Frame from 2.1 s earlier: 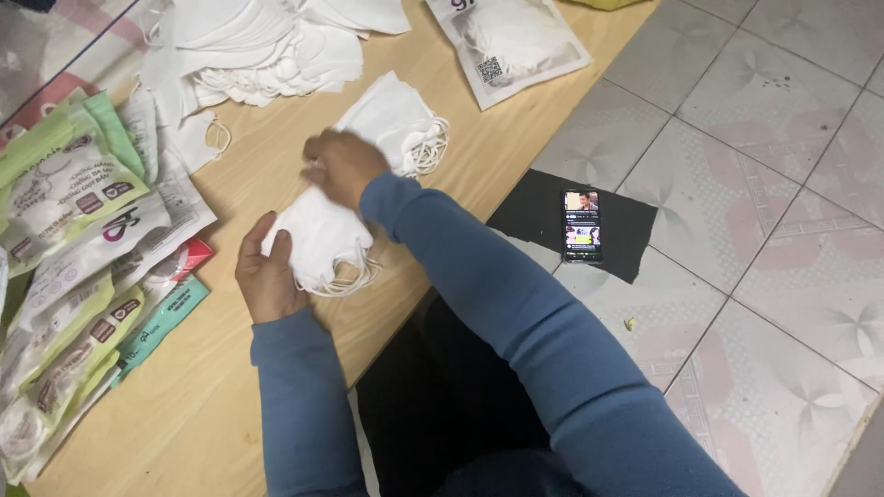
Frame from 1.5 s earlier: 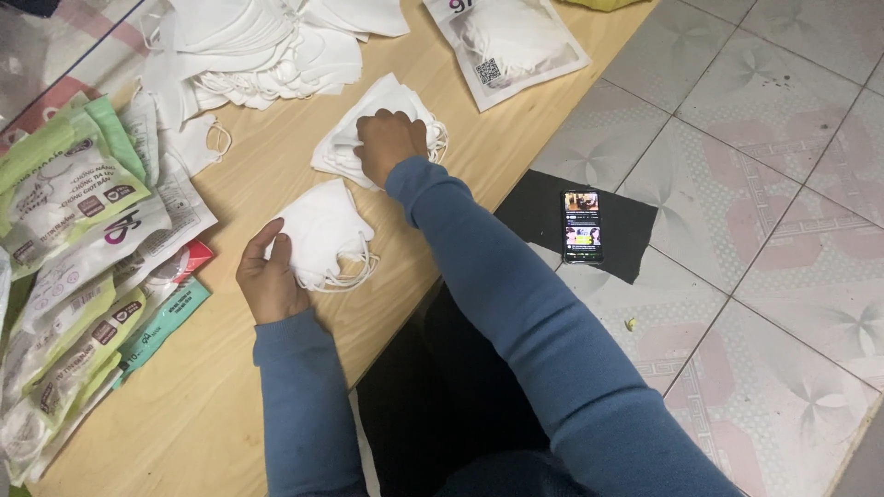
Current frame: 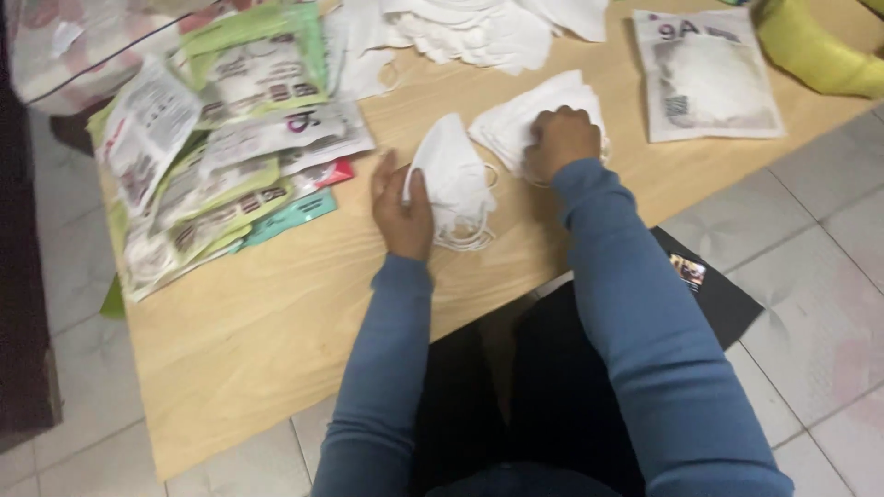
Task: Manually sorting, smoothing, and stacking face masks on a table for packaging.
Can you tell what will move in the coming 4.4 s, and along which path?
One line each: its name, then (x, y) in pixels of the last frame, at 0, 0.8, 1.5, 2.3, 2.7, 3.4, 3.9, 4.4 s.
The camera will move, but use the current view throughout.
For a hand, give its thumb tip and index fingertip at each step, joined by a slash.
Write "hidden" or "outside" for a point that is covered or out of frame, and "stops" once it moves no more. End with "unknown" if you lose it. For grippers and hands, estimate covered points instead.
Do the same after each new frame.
left hand: (415, 172)/(414, 165) (414, 158)/(422, 158) (431, 183)/(433, 160) (426, 181)/(399, 152) (433, 181)/(432, 167) (427, 171)/(428, 165) stops
right hand: (534, 149)/(538, 133) (454, 178)/(446, 174) (552, 132)/(552, 122) (534, 140)/(539, 121) (537, 119)/(538, 109) (521, 149)/(514, 124) (531, 114)/(534, 106) (467, 162)/(465, 152)

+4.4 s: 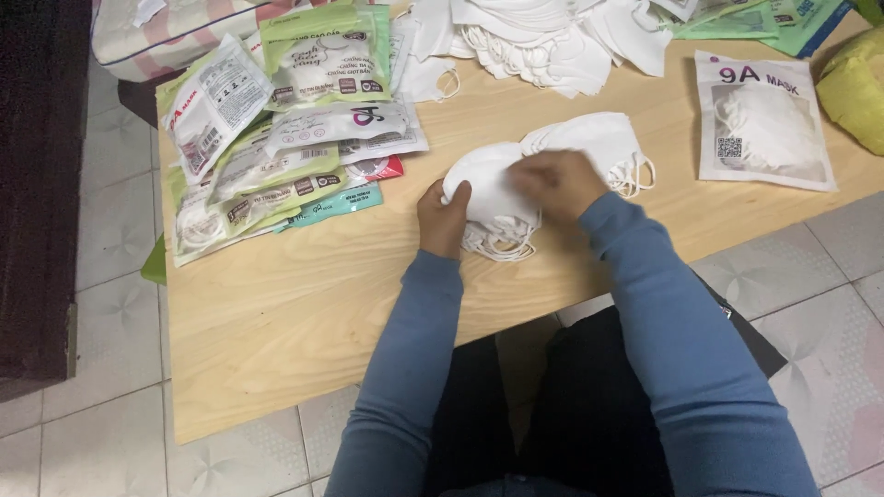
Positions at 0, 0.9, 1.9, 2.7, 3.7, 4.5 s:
stack of white face masks: (489, 193) (494, 192) (498, 199) (494, 194) (472, 200) (491, 186)
left hand: (469, 181)/(466, 177) (464, 179)/(459, 160) (466, 178)/(466, 171) (462, 188)/(434, 153) (443, 183)/(445, 180) (448, 181)/(441, 167)
right hand: (513, 177)/(510, 167) (523, 166)/(524, 151) (572, 140)/(577, 136) (559, 176)/(561, 157) (492, 163)/(487, 159) (573, 125)/(569, 115)

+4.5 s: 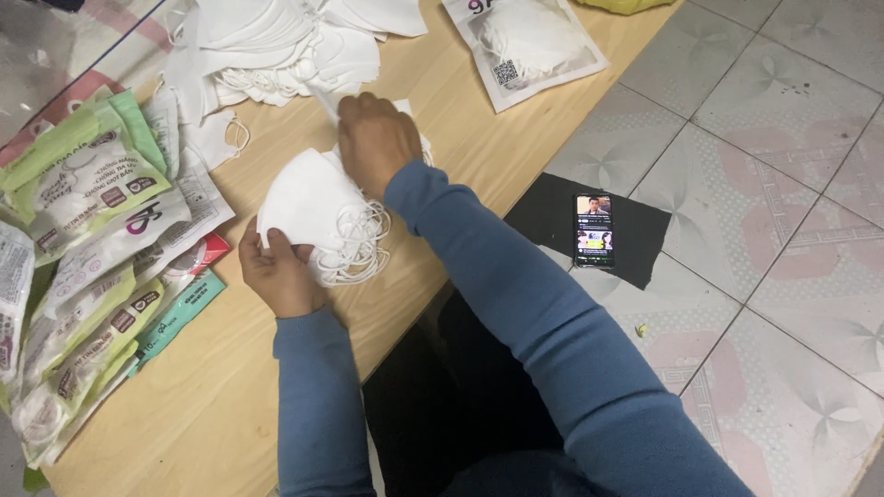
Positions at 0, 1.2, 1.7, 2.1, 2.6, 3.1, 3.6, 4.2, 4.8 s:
stack of white face masks: (318, 214) (323, 215) (320, 225) (311, 218) (323, 215) (325, 218) (330, 231) (329, 224) (327, 207)
white face mask: hidden (314, 145) (296, 200) (295, 206) hidden hidden hidden hidden hidden
white face mask: hidden hidden (382, 129) (374, 139) (373, 117) (317, 71) (288, 185) (307, 150) (303, 191)
left hand: (270, 233)/(257, 223) (273, 226)/(269, 217) (258, 221)/(268, 215) (270, 225)/(225, 217) (290, 231)/(286, 214) (280, 222)/(286, 216) (283, 218)/(287, 218) (281, 221)/(289, 219) (285, 221)/(281, 220)
right hand: (347, 125)/(343, 116) (349, 114)/(352, 114) (325, 160)/(322, 159) (396, 143)/(409, 111) (401, 103)/(408, 93) (354, 83)/(355, 67) (316, 174)/(323, 155) (330, 128)/(333, 127) (399, 136)/(415, 109)

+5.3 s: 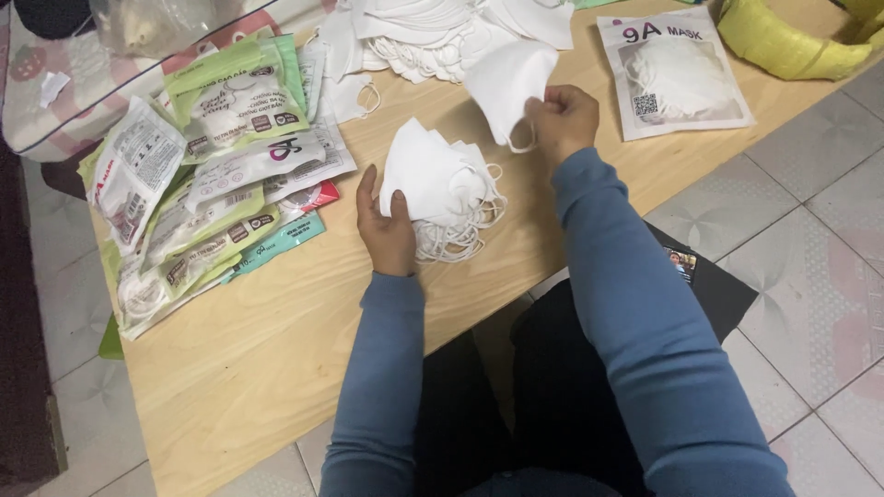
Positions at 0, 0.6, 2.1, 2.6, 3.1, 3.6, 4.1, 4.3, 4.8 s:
stack of white face masks: (437, 186) (388, 178) (404, 198) (401, 198) (400, 195) (404, 197) (395, 196) (423, 218) (408, 199)
bundle of white face masks: hidden hidden (567, 156) (503, 149) stops
white face mask: (508, 86) (376, 163) hidden hidden hidden hidden hidden hidden hidden
white face mask: hidden hidden hidden hidden hidden (486, 141) (447, 176) (423, 198) (404, 190)
left hand: (395, 193)/(370, 169) (357, 190)/(323, 178) (392, 199)/(324, 181) (387, 201)/(329, 182) (349, 181)/(341, 178) (383, 196)/(343, 177) (366, 185)/(372, 181) (371, 184)/(392, 186) (383, 198)/(354, 175)
right hand: (534, 102)/(535, 102) (410, 153)/(419, 125) (508, 170)/(487, 149) (507, 157)/(501, 146) (433, 181)/(430, 169) (495, 167)/(501, 134) (465, 150)/(459, 142) (435, 186)/(431, 180) (512, 161)/(513, 140)

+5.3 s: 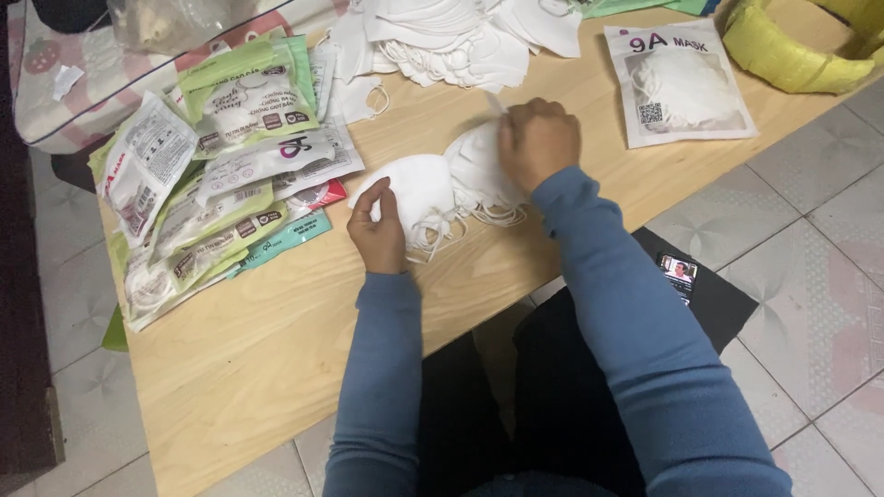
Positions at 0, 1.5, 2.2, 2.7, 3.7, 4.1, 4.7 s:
stack of white face masks: (414, 199) (404, 181) (408, 200) (392, 180) (397, 189) (399, 191) (409, 192)
left hand: (388, 193)/(387, 178) (383, 185)/(387, 184) (374, 203)/(376, 189) (366, 200)/(371, 194) (370, 186)/(382, 180) (377, 195)/(366, 184) (379, 196)/(362, 169)
right hand: (507, 121)/(514, 118) (393, 218)/(392, 211) (490, 151)/(485, 145) (397, 223)/(394, 218) (427, 180)/(420, 166) (460, 181)/(462, 158) (472, 145)/(476, 138)

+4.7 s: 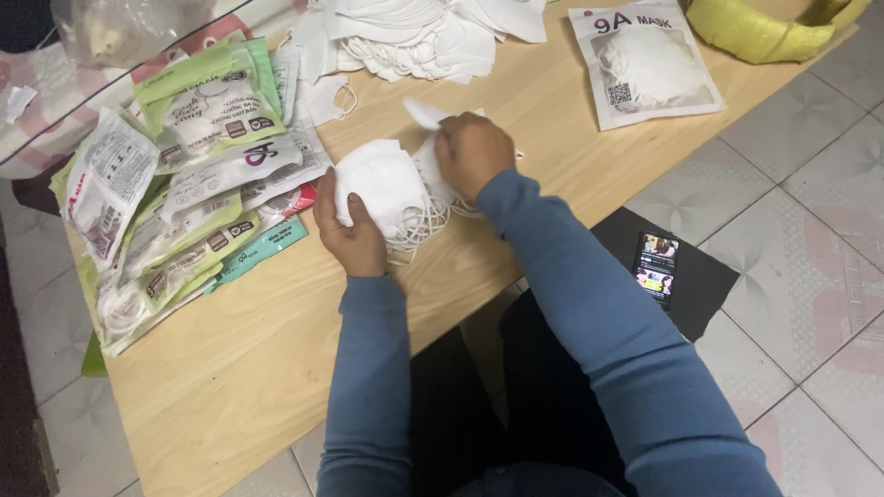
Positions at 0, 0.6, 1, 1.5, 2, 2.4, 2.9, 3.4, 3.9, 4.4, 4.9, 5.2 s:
stack of white face masks: (381, 191) (382, 193) (385, 198) (391, 199) (392, 199) (393, 203) (382, 203) (390, 195) (383, 198) (394, 193) stops
white face mask: hidden hidden (459, 139) (461, 133) (461, 132) (450, 128) (373, 175) (376, 176) hidden hidden hidden hidden
white face mask: hidden hidden hidden hidden hidden hidden (474, 148) (462, 141) (453, 144) (384, 181) hidden hidden
white face mask: hidden hidden hidden hidden hidden hidden hidden hidden hidden hidden (463, 144) (478, 130)
left hand: (351, 197)/(330, 171) (349, 190)/(342, 185) (348, 195)/(318, 174) (354, 200)/(355, 184) (357, 201)/(356, 185) (354, 203)/(354, 186) (376, 190)/(372, 188) (360, 191)/(354, 181) (366, 198)/(316, 173) (365, 190)/(365, 179) (363, 197)/(350, 186) (369, 199)/(350, 175)
right hand: (441, 137)/(445, 130) (441, 172)/(440, 156) (463, 158)/(463, 158) (464, 171)/(460, 160) (470, 164)/(469, 150) (476, 133)/(474, 118) (395, 198)/(386, 179) (477, 170)/(474, 159) (483, 138)/(474, 130) (429, 150)/(423, 145) (464, 171)/(491, 117) (487, 148)/(508, 107)

